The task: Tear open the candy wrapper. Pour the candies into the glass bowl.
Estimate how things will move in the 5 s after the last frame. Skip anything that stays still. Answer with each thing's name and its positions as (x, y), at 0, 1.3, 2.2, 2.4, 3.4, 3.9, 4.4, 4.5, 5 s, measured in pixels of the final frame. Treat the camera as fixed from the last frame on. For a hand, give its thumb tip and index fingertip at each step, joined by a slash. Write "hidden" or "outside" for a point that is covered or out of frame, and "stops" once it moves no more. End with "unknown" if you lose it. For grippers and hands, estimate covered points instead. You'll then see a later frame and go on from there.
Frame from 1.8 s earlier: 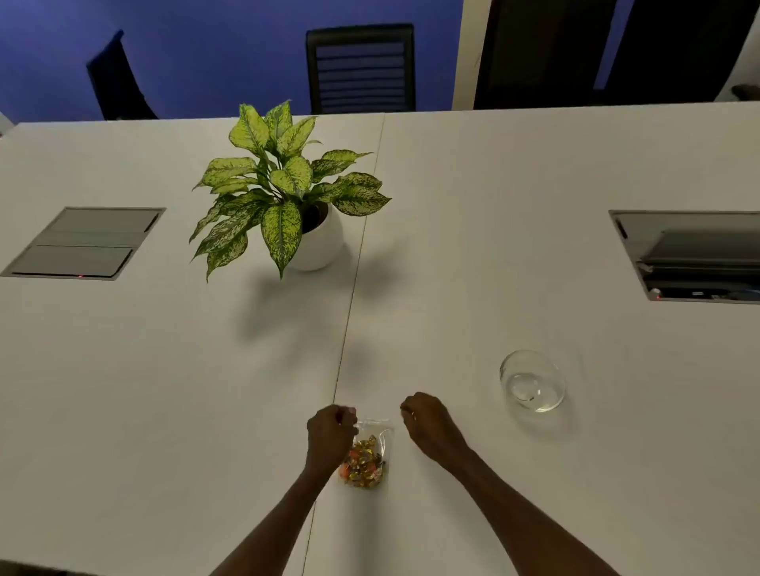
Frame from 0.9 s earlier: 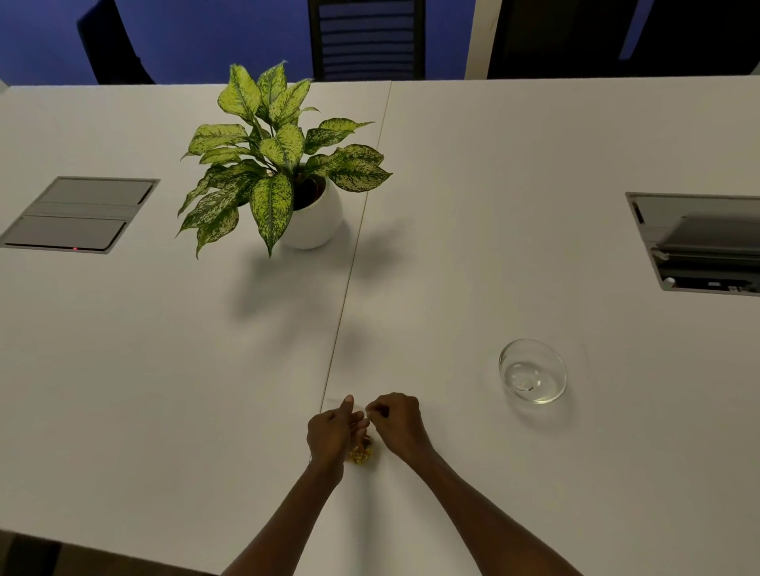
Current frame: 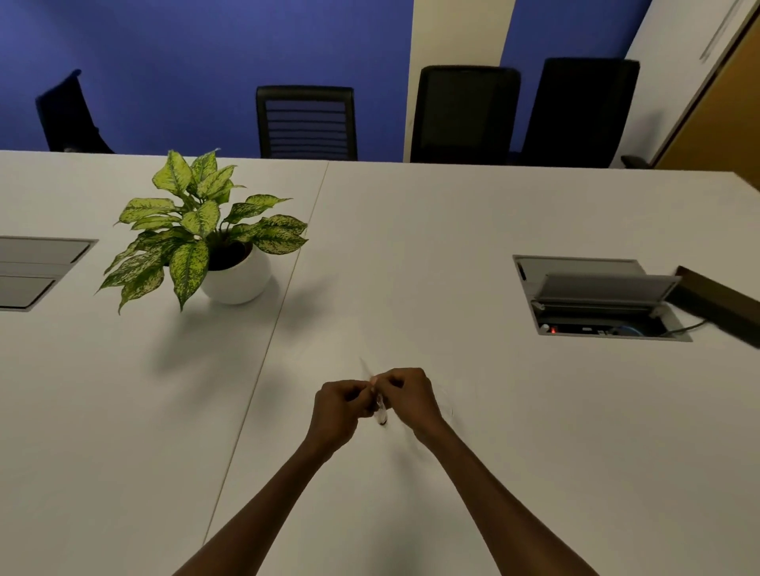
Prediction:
clear plastic candy bag: (376, 398) (405, 372) (391, 378) (388, 372) (407, 422) (411, 423) (412, 419) stops
orange and gold candies: (379, 404) (403, 372) (388, 382) (385, 378) (390, 425) (404, 422) (412, 417) (413, 417) (420, 410)
left hand: (371, 387)/(382, 394) (395, 363)/(398, 367) (377, 368)/(378, 370) (373, 367)/(374, 370) (391, 405)/(394, 413) (396, 407)/(394, 416) (398, 406)/(394, 416) (398, 405)/(395, 413) (400, 401)/(397, 410)
right hand: (378, 381)/(372, 390) (417, 361)/(419, 368) (376, 398)/(388, 373) (385, 384)/(393, 393) (438, 421)/(432, 425) (441, 427)/(435, 431) stops

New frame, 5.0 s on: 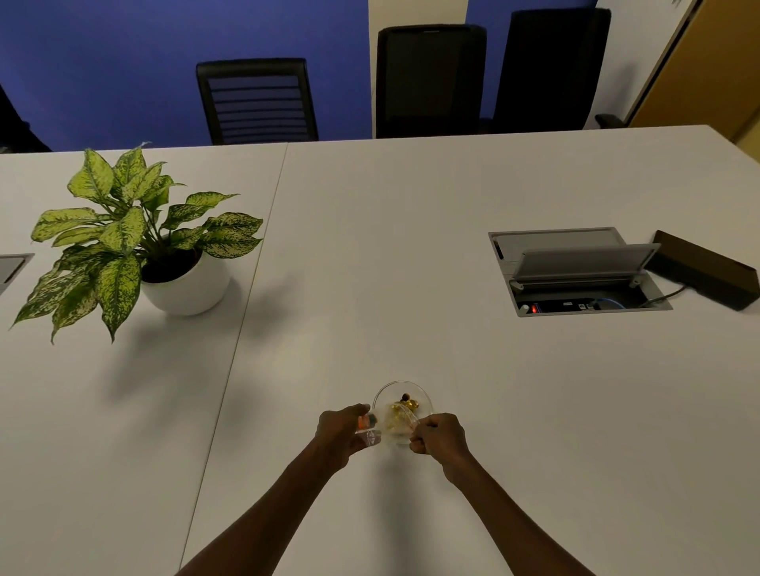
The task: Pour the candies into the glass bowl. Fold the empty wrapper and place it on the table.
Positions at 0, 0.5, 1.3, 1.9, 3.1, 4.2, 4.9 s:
clear plastic candy bag: (391, 426) (392, 420) (392, 408) (386, 396) (371, 386) (339, 406) (293, 422)
left hand: (373, 413)/(370, 421) (375, 406)/(373, 415) (357, 387)/(365, 394) (347, 379)/(358, 384) (330, 364)/(339, 359) (312, 373)/(317, 373) (266, 410)/(266, 408)
right hand: (422, 433)/(414, 436) (422, 431)/(415, 435) (402, 417)/(402, 423) (403, 397)/(402, 398) (388, 363)/(389, 364) (359, 401)/(365, 380) (314, 420)/(329, 400)

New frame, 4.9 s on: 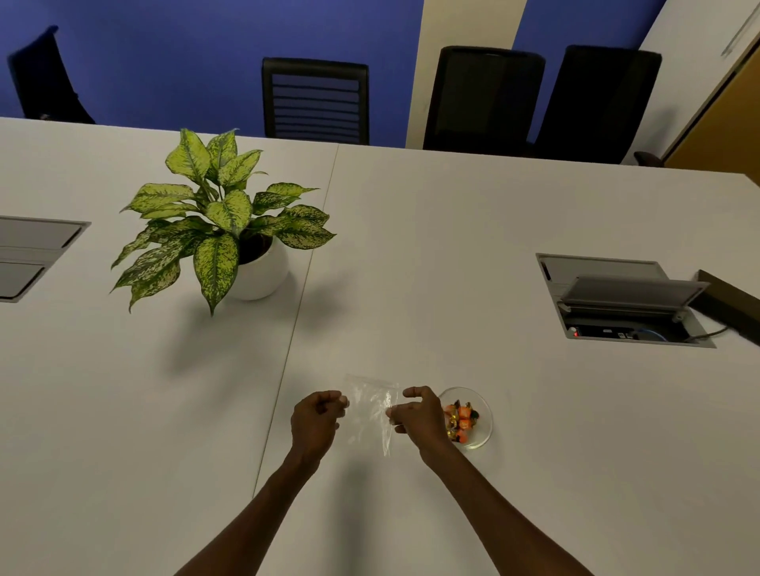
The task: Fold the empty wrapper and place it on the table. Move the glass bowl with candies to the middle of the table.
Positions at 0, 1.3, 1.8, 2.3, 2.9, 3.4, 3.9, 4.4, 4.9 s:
clear plastic candy bag: (368, 414) (306, 453) (300, 454) (300, 454) (300, 454) (300, 454) (300, 454) (300, 454) hidden
orange and gold candies: (458, 420) (458, 420) (458, 420) (458, 420) (458, 420) (459, 421) (452, 408) (428, 340) (420, 304)
small glass bowl: (463, 418) (463, 418) (463, 418) (463, 418) (463, 418) (464, 417) (452, 404) (428, 337) (420, 302)
left hand: (343, 400)/(342, 398) (280, 488)/(289, 450) (280, 464)/(289, 435) (331, 445)/(329, 420) (419, 418)/(417, 409) (437, 415)/(438, 413) (427, 407)/(428, 402) (406, 340)/(407, 335) (399, 306)/(402, 302)
right hand: (390, 415)/(403, 398) (319, 473)/(322, 427) (319, 470)/(323, 429) (384, 447)/(388, 421) (493, 432)/(491, 422) (489, 423)/(492, 435) (482, 409)/(488, 422) (455, 340)/(461, 351) (445, 302)/(449, 312)

